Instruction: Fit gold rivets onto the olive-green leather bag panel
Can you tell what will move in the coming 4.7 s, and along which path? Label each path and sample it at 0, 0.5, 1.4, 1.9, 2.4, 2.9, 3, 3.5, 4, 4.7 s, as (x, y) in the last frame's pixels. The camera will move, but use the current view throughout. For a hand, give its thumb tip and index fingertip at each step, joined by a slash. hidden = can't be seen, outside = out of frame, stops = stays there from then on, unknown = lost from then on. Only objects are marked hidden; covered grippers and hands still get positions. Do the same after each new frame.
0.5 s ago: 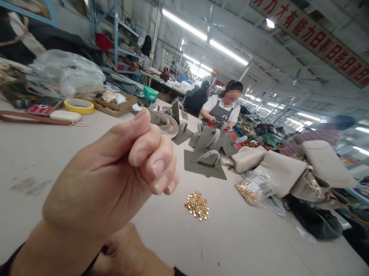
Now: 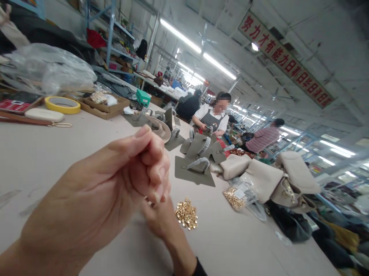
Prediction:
olive-green leather bag panel with wrapped handle: (194, 172) (195, 172) (180, 197) (174, 191) (174, 193) (177, 195) stops
small gold rivet: hidden hidden hidden hidden hidden (187, 211) (184, 209) (182, 206) stops
left hand: (144, 136)/(158, 159) (165, 143)/(171, 158) (176, 186)/(179, 183) (169, 189)/(173, 186) (170, 190)/(175, 191) (176, 193)/(177, 194) (177, 193)/(176, 194) (177, 194)/(175, 196) (175, 195)/(176, 196) (172, 194)/(177, 195)
right hand: (141, 203)/(140, 193) (189, 164)/(190, 160) (203, 189)/(201, 179) (193, 230)/(190, 227) (191, 229)/(187, 230) (192, 213)/(190, 216) (187, 210)/(185, 213) (183, 206)/(182, 210) (184, 207)/(183, 205) (194, 204)/(201, 195)

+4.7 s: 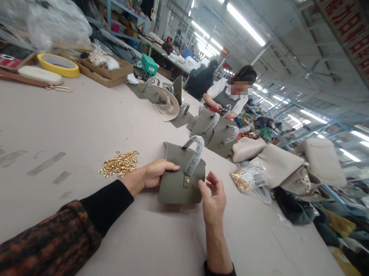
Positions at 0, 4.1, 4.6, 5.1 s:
olive-green leather bag panel with wrapped handle: (183, 172) (149, 119) (153, 121) (156, 122)
small gold rivet: (188, 181) (165, 119) (169, 121) (171, 123)
left hand: (178, 170)/(184, 171) (149, 122)/(150, 118) (152, 123)/(154, 118) (154, 125)/(155, 120)
right hand: (201, 182)/(209, 174) (206, 177)/(208, 175) stops

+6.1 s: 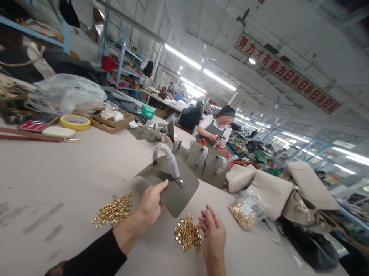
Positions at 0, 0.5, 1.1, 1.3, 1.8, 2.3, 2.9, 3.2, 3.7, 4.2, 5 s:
olive-green leather bag panel with wrapped handle: (170, 180) (183, 206) (183, 211) (191, 211) (189, 205) (190, 206) (189, 205) (189, 206) (188, 205) (186, 208) (189, 212)
small gold rivet: (181, 181) (198, 213) hidden hidden hidden hidden hidden hidden hidden hidden hidden
left hand: (168, 183)/(171, 180) (185, 210)/(189, 209) (190, 215)/(189, 216) (190, 209)/(190, 205) (176, 192)/(172, 186) (176, 194)/(172, 189) (176, 195)/(171, 185) (173, 194)/(171, 186) (171, 193)/(170, 184) (195, 221)/(190, 210) (196, 222)/(191, 216)
right hand: (208, 211)/(207, 207) (203, 214)/(198, 209) (200, 217)/(201, 212) (205, 217)/(209, 208) (205, 218)/(210, 213) (204, 218)/(209, 213) (205, 218)/(209, 214) (205, 218)/(208, 214) (205, 218)/(209, 214) (200, 219)/(204, 210) (195, 224)/(198, 216)

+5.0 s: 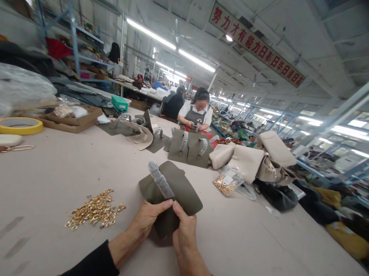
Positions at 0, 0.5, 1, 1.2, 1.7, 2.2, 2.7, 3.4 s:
olive-green leather bag panel with wrapped handle: (169, 195) (168, 194) (169, 194) (167, 196) (171, 209) (171, 221) stops
left hand: (175, 201)/(172, 197) (175, 201)/(171, 192) (173, 198)/(170, 190) (166, 203)/(167, 189) (165, 222)/(171, 201) (161, 226)/(173, 204) (161, 228)/(173, 204) (161, 229)/(174, 205)
right hand: (175, 203)/(180, 196) (176, 205)/(179, 198) (173, 206)/(176, 195) (197, 199)/(179, 194) (198, 197)/(195, 191) (201, 204)/(193, 200) (207, 204)/(195, 200) (200, 204)/(194, 205)

